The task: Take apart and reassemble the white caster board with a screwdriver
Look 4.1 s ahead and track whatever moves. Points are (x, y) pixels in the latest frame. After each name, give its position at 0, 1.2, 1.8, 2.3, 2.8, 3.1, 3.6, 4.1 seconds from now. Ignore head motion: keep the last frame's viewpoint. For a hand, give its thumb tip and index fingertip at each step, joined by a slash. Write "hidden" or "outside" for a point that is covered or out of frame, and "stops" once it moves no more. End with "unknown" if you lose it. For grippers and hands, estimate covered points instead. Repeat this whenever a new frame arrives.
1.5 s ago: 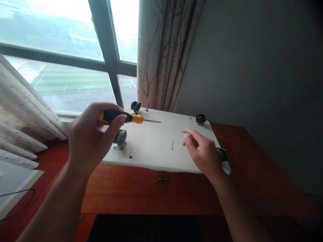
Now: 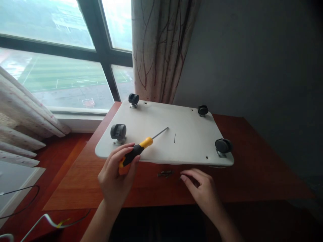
yellow and black screwdriver: (142, 146) (142, 146) (185, 180) (221, 192) (261, 161) (237, 140) (225, 136) hidden
single dark screw: (181, 175) (172, 178) hidden hidden hidden hidden hidden hidden
left hand: (138, 159)/(132, 150) (139, 157)/(132, 150) (172, 198)/(176, 192) (174, 215)/(189, 209) (76, 152)/(78, 143) (102, 129)/(100, 122) (110, 123)/(114, 114) (111, 125)/(114, 115)
right hand: (184, 175)/(180, 176) (174, 180)/(172, 177) (181, 191)/(171, 178) (207, 198)/(201, 189) (240, 157)/(240, 156) (224, 140)/(223, 138) (220, 142)/(219, 139) (218, 153)/(217, 145)

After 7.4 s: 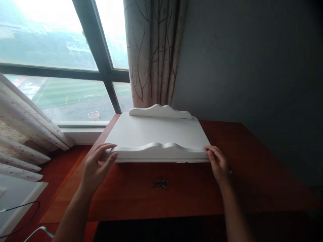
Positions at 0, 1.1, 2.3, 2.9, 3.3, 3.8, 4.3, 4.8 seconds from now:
white scalloped rail: (160, 151) (159, 148) (159, 144) stops
left hand: (116, 153)/(115, 147) (114, 151)/(115, 145) (119, 147)/(119, 140) (118, 144)/(118, 136) (120, 128)/(120, 124) (134, 112)/(132, 110) stops
right hand: (209, 151)/(203, 149) (210, 152)/(205, 148) (202, 149)/(200, 143) (200, 145)/(199, 140) (201, 134)/(201, 130) (191, 113)/(190, 113) (189, 114)/(189, 114) (188, 116)/(189, 114)

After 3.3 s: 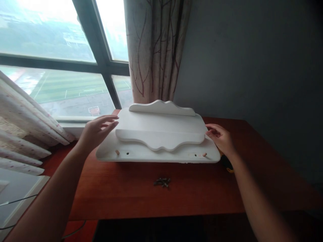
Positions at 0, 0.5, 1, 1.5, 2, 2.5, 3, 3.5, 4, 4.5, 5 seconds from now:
white scalloped rail: (163, 108) (163, 109) (162, 108) (162, 109) (162, 109) (163, 107) (162, 106) (162, 107) (163, 114) (163, 118) (141, 106)
left hand: (119, 124)/(119, 120) (134, 107)/(132, 106) (135, 108)/(134, 107) (134, 108)/(132, 106) (133, 108)/(132, 105) (133, 107)/(132, 105) (132, 105)/(131, 102) (131, 107)/(130, 104) (131, 115)/(131, 110) (124, 120)/(127, 114) (98, 143)/(97, 136)
right hand: (205, 132)/(205, 127) (194, 109)/(193, 110) (192, 111)/(192, 110) (190, 113)/(191, 110) (191, 113)/(193, 110) (192, 110)/(194, 107) (192, 111)/(193, 108) (193, 111)/(194, 108) (194, 119)/(193, 115) (202, 123)/(197, 119) (218, 152)/(216, 144)

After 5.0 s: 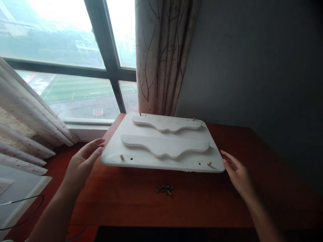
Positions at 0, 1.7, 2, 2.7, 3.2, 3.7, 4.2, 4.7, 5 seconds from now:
yellow and black screwdriver: (231, 166) (231, 166) (231, 166) (231, 166) (227, 161) (209, 185) (200, 192) (161, 177) (154, 170)
white caster board: (165, 138) (143, 124) stops
bunch of dark screws: (165, 190) (165, 190) (165, 190) (165, 190) (165, 190) (169, 190) (164, 185) (123, 166) (115, 163)
left hand: (105, 146)/(104, 139) (88, 134)/(88, 127) (86, 132)/(87, 127) unknown
right hand: (223, 160)/(220, 152) (186, 147)/(184, 139) (186, 147)/(184, 139) (200, 152)/(199, 142) (227, 166)/(228, 159) (215, 193)/(210, 182) (209, 199)/(201, 190) (171, 181)/(161, 175) (161, 174)/(154, 168)

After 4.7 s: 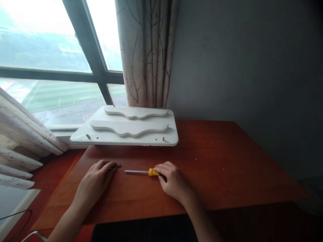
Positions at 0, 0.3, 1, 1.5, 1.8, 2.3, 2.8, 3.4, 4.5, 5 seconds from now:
yellow and black screwdriver: (150, 173) (144, 167) (143, 169) (139, 166) stops
bunch of dark screws: (114, 167) (106, 165) (101, 166) stops
left hand: (115, 169)/(116, 166) (106, 166)/(107, 162) (143, 183)/(148, 178) (152, 187)/(158, 184) (156, 180)/(160, 181) (159, 184)/(161, 186) (159, 185)/(162, 185) (159, 184)/(162, 183) stops
right hand: (161, 177)/(151, 171) (151, 171)/(144, 166) (157, 175)/(151, 166) (158, 173)/(153, 159) (170, 174)/(167, 171) (164, 177)/(165, 188) stops

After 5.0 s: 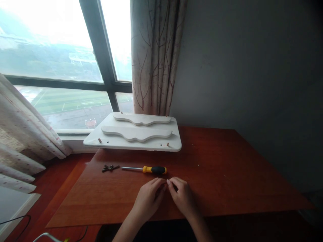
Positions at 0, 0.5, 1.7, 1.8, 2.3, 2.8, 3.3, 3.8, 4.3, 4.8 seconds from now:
left hand: (162, 188)/(167, 186) (162, 188)/(167, 187) (162, 188)/(168, 185) (162, 189)/(168, 186) (162, 188)/(168, 186) (162, 188)/(168, 181) stops

